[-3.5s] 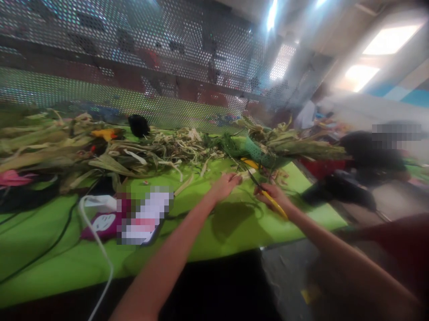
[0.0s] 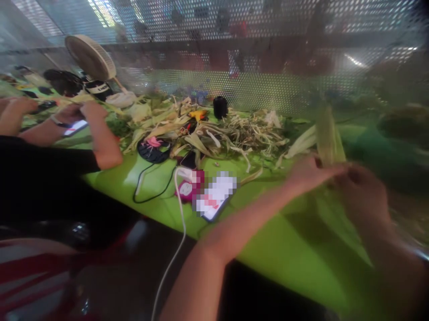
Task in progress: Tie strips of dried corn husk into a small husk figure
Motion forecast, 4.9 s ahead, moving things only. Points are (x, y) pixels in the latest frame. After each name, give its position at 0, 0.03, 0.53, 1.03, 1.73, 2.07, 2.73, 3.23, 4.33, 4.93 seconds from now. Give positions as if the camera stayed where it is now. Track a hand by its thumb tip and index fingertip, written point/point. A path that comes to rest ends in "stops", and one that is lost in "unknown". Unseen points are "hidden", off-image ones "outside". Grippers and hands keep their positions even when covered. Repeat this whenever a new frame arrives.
dried corn husk: (330, 150) (326, 151) (319, 153) (322, 150) (332, 142) (330, 140) (323, 144) (326, 144) (235, 96) (322, 143)
left hand: (350, 164)/(330, 164) (351, 167)/(331, 167) (332, 172)/(325, 176) (323, 172)/(319, 172) (325, 168)/(317, 169) (315, 163)/(311, 168) (321, 171)/(314, 169) (319, 171)/(312, 171) (261, 122)/(260, 122) (319, 173)/(315, 168)

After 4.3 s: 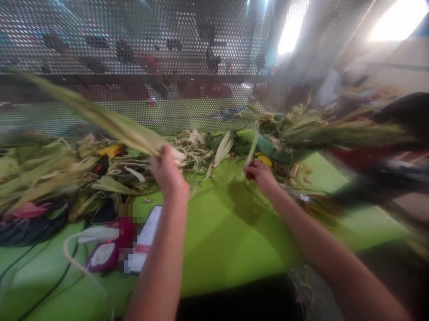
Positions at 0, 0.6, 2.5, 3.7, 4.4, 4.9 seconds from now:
dried corn husk: (131, 132) (229, 150) (113, 141) (249, 156) (240, 157) (247, 159)
left hand: (171, 148)/(171, 148) (236, 173)/(233, 169) (154, 147)/(154, 149) (236, 170)/(238, 169) (234, 171)/(234, 173) (240, 168)/(238, 171)
right hand: (244, 167)/(247, 168) (235, 172)/(242, 168) unknown

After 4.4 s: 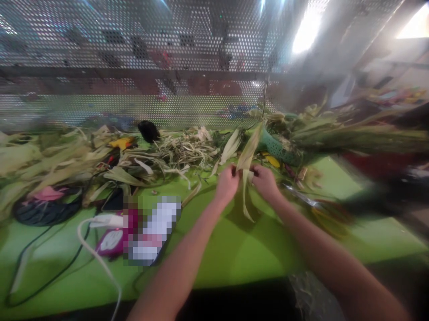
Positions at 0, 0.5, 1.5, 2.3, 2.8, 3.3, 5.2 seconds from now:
dried corn husk: (248, 156) (255, 158) hidden (238, 155) (242, 157) (240, 156) (140, 80)
right hand: (244, 172)/(246, 176) (251, 171)/(249, 171) (254, 164)/(259, 165) (245, 172)/(249, 168) (247, 173)/(246, 174) (246, 174)/(246, 175) unknown

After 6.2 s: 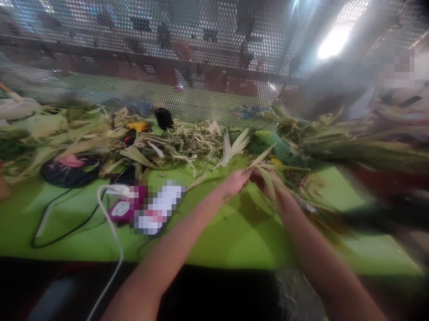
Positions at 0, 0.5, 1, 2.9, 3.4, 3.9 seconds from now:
dried corn husk: (259, 161) (257, 172) (254, 172) (226, 156) (230, 156) (259, 166)
left hand: (256, 170)/(251, 182) (252, 184)/(250, 182) unknown
right hand: (252, 169)/(251, 167) (257, 162)/(259, 163) (249, 168)/(251, 167) (237, 185)/(238, 180) unknown

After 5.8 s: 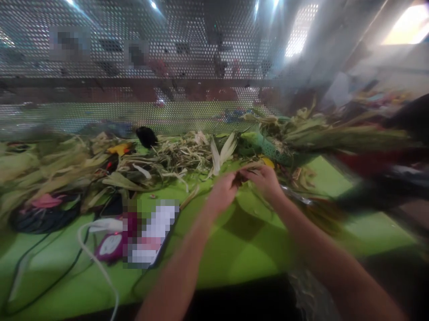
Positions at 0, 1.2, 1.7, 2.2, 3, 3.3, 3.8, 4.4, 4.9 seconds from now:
dried corn husk: (247, 169) (216, 179) (209, 182) (204, 182) (207, 182) (207, 183) (207, 183) (204, 187) (210, 188)
thin tying strip: hidden hidden hidden hidden hidden hidden hidden (282, 173) (249, 143)
right hand: (240, 173)/(240, 172) (226, 195)/(226, 197) (220, 196)/(227, 204) (281, 202)/(278, 201) (222, 194)/(227, 192) (220, 194)/(226, 192) (215, 196)/(217, 206) (295, 177)/(287, 177) (256, 138)/(253, 138)

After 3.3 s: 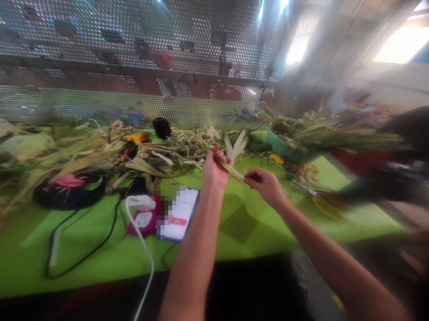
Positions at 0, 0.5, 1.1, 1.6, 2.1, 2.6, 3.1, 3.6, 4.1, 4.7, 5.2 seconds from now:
dried corn husk: (229, 169) (230, 169) (226, 173) (233, 174) (231, 171) (230, 173) (231, 172) (234, 172) (235, 173) (237, 174) (229, 175)
thin tying strip: hidden hidden (293, 166) (277, 133) (265, 112) (253, 132) (254, 152) (248, 157) (248, 160) (244, 161) (249, 163)
left hand: (211, 150)/(217, 148) (216, 149)/(219, 153) (217, 147)/(217, 154) (229, 147)/(229, 154) (227, 146)/(229, 153) (225, 146)/(226, 153) (232, 150)/(232, 157) (234, 154)/(238, 158) (236, 154)/(240, 158) (244, 157)/(246, 164) (239, 155)/(241, 162)
right hand: (243, 180)/(246, 179) (238, 181)/(239, 190) (305, 170)/(298, 170) (284, 129)/(280, 129) (272, 111)/(268, 111) (264, 147)/(253, 133) (258, 155)/(258, 153) (254, 162)/(250, 159) (254, 165)/(253, 167) (253, 171)/(247, 158) (255, 164)/(254, 165)

